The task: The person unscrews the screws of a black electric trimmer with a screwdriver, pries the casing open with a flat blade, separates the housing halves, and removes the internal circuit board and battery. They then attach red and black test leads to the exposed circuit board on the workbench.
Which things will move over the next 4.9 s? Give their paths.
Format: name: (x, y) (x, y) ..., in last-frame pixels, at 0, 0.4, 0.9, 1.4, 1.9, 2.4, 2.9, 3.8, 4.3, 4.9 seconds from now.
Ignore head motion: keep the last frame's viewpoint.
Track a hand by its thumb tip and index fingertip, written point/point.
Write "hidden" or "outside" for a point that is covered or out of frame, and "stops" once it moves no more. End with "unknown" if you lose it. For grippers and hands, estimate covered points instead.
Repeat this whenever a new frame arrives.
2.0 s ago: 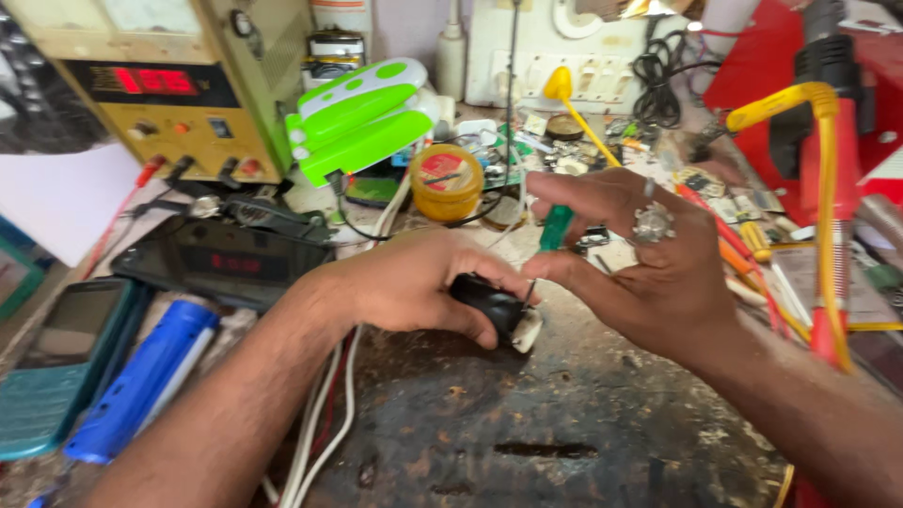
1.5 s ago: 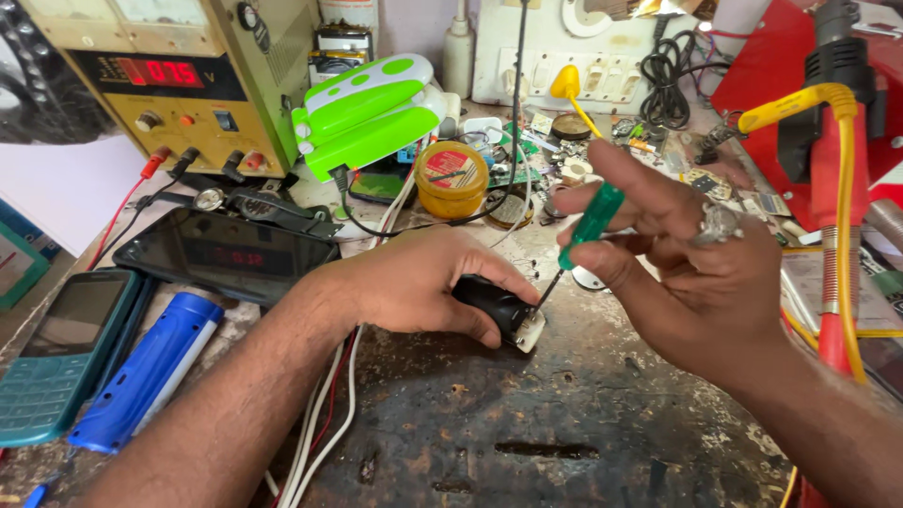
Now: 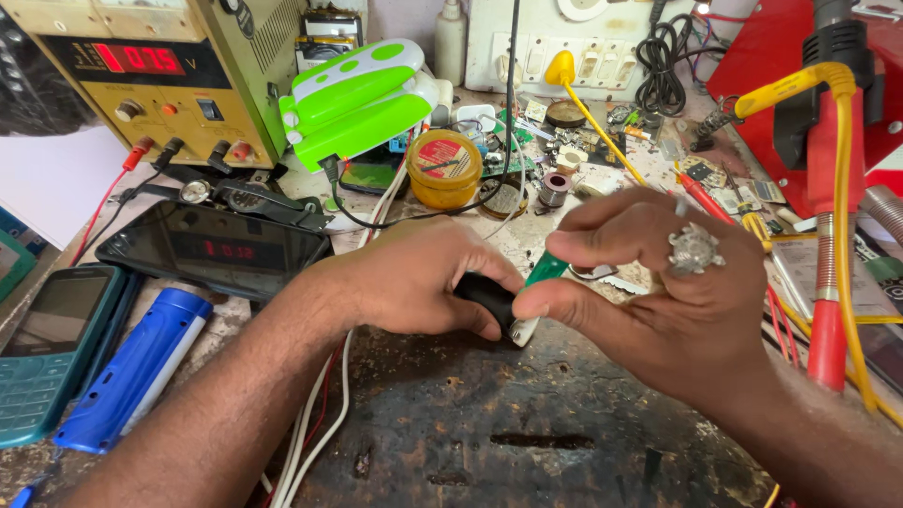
green-handled screwdriver: (545, 274) (529, 295) (540, 277) (539, 278) (538, 287) (528, 288) (539, 268) (547, 254) (567, 228) (563, 233)
left hand: (491, 342)/(515, 307) (496, 339)/(510, 302) (490, 340)/(514, 304) (499, 341)/(521, 294) (490, 345)/(512, 303) (501, 343)/(526, 292) stops
right hand: (536, 300)/(576, 251) (544, 294)/(543, 259) (567, 275)/(555, 234) (567, 282)/(541, 240) (563, 287)/(543, 244) (542, 320)/(537, 244) (566, 290)/(548, 222) (553, 269)/(545, 201) (580, 242)/(569, 167) (572, 248)/(560, 178)

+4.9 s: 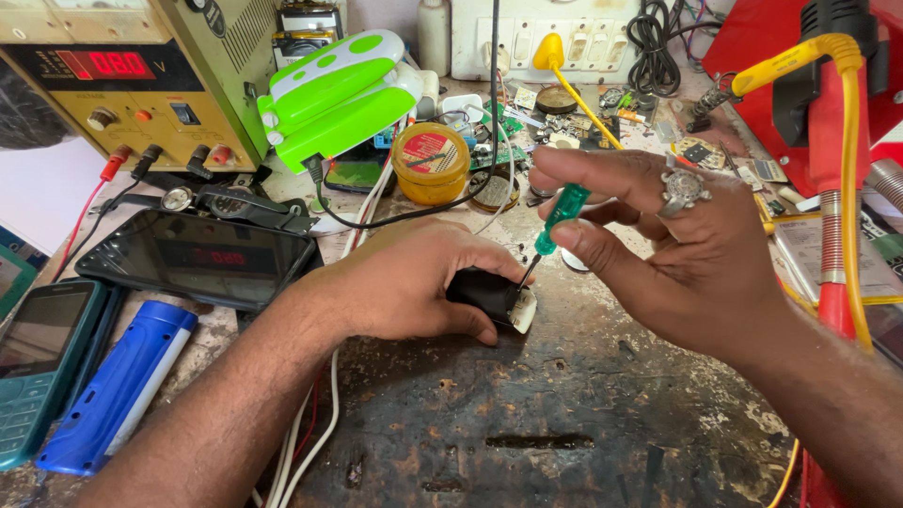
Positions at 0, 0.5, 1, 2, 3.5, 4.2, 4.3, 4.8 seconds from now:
green-handled screwdriver: (556, 224) (553, 248) (557, 216) (627, 148) (526, 270) (619, 201) (613, 207) (647, 174)
black electric trimmer body: (485, 295) (486, 295) (485, 292) (489, 262) (457, 215) (469, 210) (469, 205) (481, 209)
left hand: (489, 349)/(517, 281) (492, 349)/(526, 281) (493, 347)/(523, 277) (497, 237)/(478, 242) (468, 106)/(479, 178) (476, 140)/(482, 165) (477, 137)/(482, 155) (502, 167)/(499, 164)
right hand: (566, 239)/(550, 168) (559, 251)/(546, 189) (577, 233)/(556, 180) (631, 146)/(659, 165) (507, 282)/(507, 273) (594, 211)/(605, 210) (587, 219)/(600, 214) (623, 178)/(618, 167)

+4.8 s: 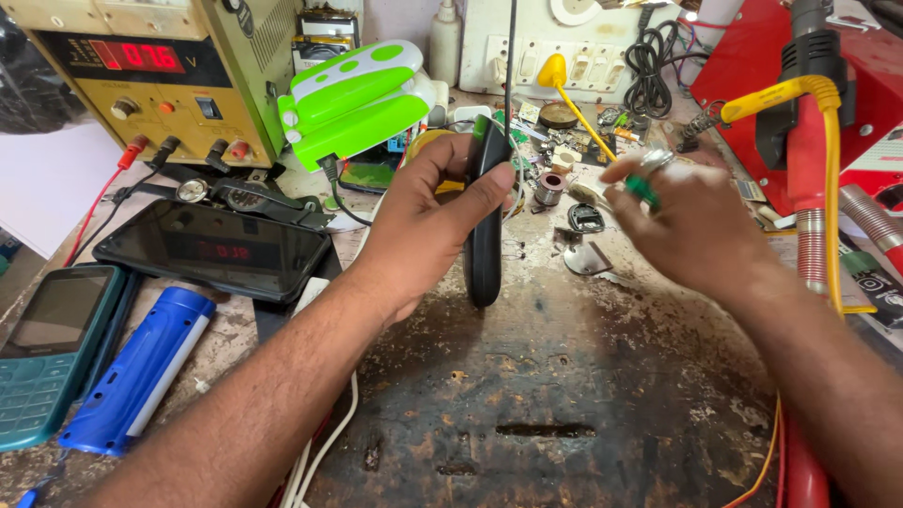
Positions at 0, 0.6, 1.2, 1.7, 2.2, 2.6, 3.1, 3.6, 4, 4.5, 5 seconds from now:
green-handled screwdriver: (639, 189) hidden hidden hidden hidden hidden (645, 208) (645, 208) hidden hidden hidden
black electric trimmer body: (485, 214) (520, 225) (537, 249) (538, 250) (526, 252) (530, 253) (518, 246) (531, 218) (547, 186) (560, 193) (545, 177)
left hand: (508, 175)/(504, 173) (535, 232)/(519, 116) (559, 234)/(560, 158) (551, 242)/(551, 178) (541, 216)/(528, 183) (551, 221)/(539, 185) (530, 203)/(517, 173) (547, 231)/(541, 180) (556, 305)/(590, 278) (559, 300)/(530, 155) (543, 284)/(520, 129)
right hand: (616, 192)/(611, 182) (604, 192)/(602, 157) (551, 254)/(570, 210) (548, 252)/(574, 186) (553, 252)/(542, 196) (555, 247)/(555, 201) (532, 304)/(534, 182) (533, 294)/(527, 208) (598, 220)/(560, 149) (570, 255)/(594, 114) (566, 286)/(564, 139)

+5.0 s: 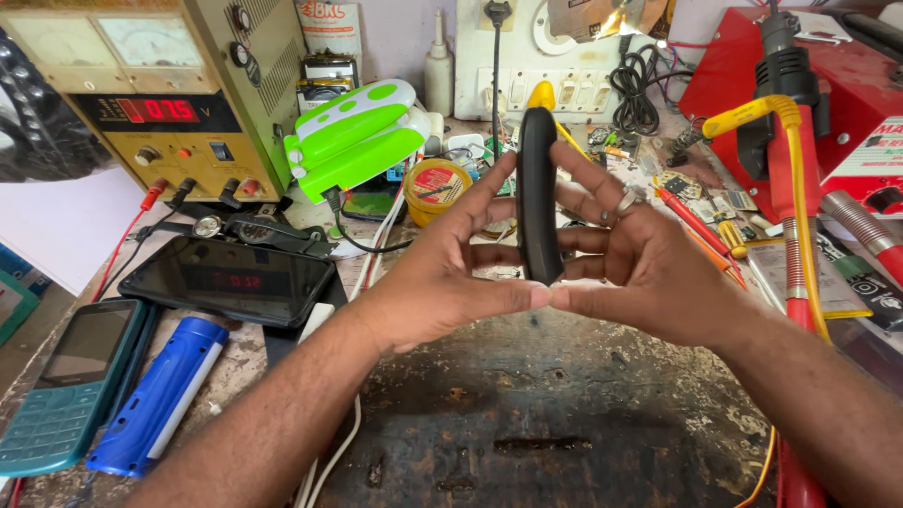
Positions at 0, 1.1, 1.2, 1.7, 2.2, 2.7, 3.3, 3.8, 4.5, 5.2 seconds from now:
black electric trimmer body: (538, 198) (558, 241) (557, 242) (558, 241) (554, 224) (553, 223) (570, 246) (568, 234) (558, 246) (527, 216)
black trimmer cover half: hidden hidden hidden hidden hidden hidden (538, 223) (493, 213) (503, 262) (477, 280)
green circuit board with yellow battery: hidden hidden hidden hidden hidden hidden (563, 229) (573, 218) (564, 232) (548, 215)
left hand: (541, 300)/(513, 153) (521, 327)/(543, 183) (530, 333)/(545, 183) (526, 325)/(542, 185) (538, 303)/(529, 174) (533, 307)/(523, 173) (532, 296)/(524, 185) (473, 250)/(472, 200) (486, 253)/(502, 215) (504, 253)/(498, 158)
right hand: (564, 302)/(555, 160) (563, 329)/(553, 172) (561, 332)/(552, 175) (562, 329)/(544, 209) (570, 292)/(597, 120) (557, 290)/(592, 135) (588, 258)/(583, 151) (601, 251)/(591, 128) (580, 272)/(587, 145) (585, 254)/(588, 206)

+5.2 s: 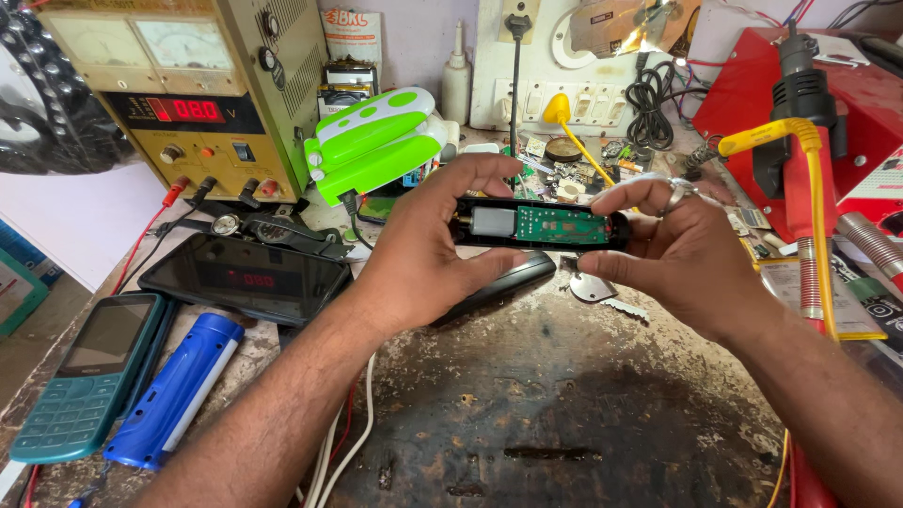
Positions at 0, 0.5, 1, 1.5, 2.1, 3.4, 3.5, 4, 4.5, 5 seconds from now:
black electric trimmer body: (539, 226) (536, 212) (507, 212) (510, 226) (523, 257) (522, 264) (521, 263) (514, 252) (504, 235) (510, 222)
green circuit board with yellow battery: (560, 226) (557, 216) (529, 220) (530, 234) (540, 263) (553, 265) (549, 267) (533, 266) (526, 246) (534, 229)
left hand: (515, 262)/(513, 168) (514, 233)/(488, 123) (486, 205)/(463, 117) (495, 210)/(476, 124) (527, 262)/(507, 149) (522, 247)/(514, 160) (518, 248)/(510, 166) (502, 251)/(486, 160) (492, 237)/(474, 152) (493, 229)/(475, 140)
right hand: (595, 266)/(600, 218) (586, 269)/(592, 221) (587, 263)/(574, 258) (566, 285)/(570, 280) (551, 302)/(545, 236) (576, 273)/(550, 240) (573, 282)/(550, 241) (554, 286)/(548, 264) (556, 284)/(568, 265) (567, 266)/(578, 253)

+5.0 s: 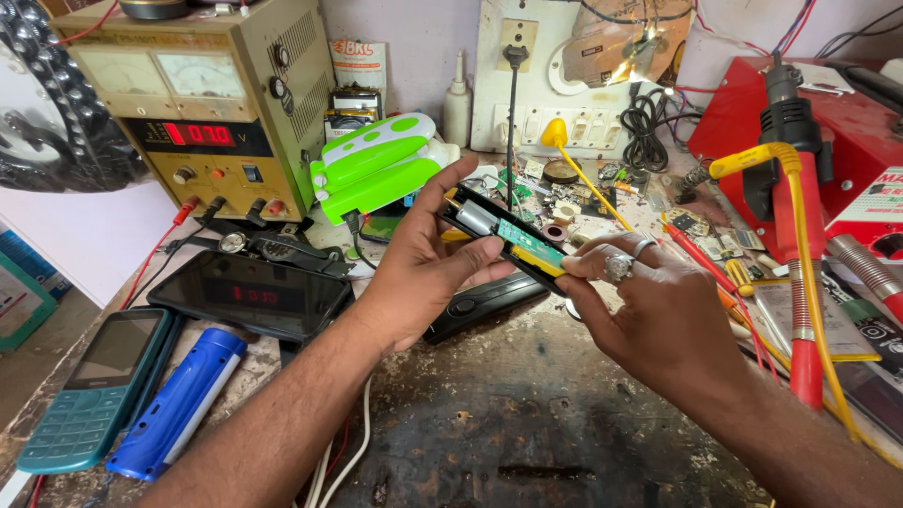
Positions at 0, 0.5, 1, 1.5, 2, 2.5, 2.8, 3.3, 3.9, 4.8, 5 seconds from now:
black electric trimmer body: (508, 241) (513, 244) (519, 243) (518, 245) (524, 258) (523, 262) (530, 290) (551, 327) (556, 333) (573, 351) (572, 355)
green circuit board with yellow battery: (532, 248) (535, 255) (535, 255) (540, 256) (545, 264) (546, 263) (543, 294) (567, 336) (567, 334) (586, 348) (585, 355)
left hand: (492, 248)/(475, 162) (494, 249)/(473, 160) (487, 237)/(469, 163) (497, 242)/(496, 164) (497, 255)/(499, 213) (489, 256)/(501, 229) (499, 276)/(504, 254) (518, 328)/(521, 286) (522, 293)/(529, 291) (441, 210)/(447, 201) (285, 160)/(275, 149)
right hand: (564, 285)/(575, 273) (566, 292)/(572, 269) (563, 303)/(561, 251) (563, 304)/(567, 259) (570, 304)/(569, 271) (568, 300)/(569, 270) (558, 333)/(571, 299) (568, 330)/(565, 336) (565, 354)/(552, 338) (586, 352)/(572, 317) (586, 344)/(572, 303)

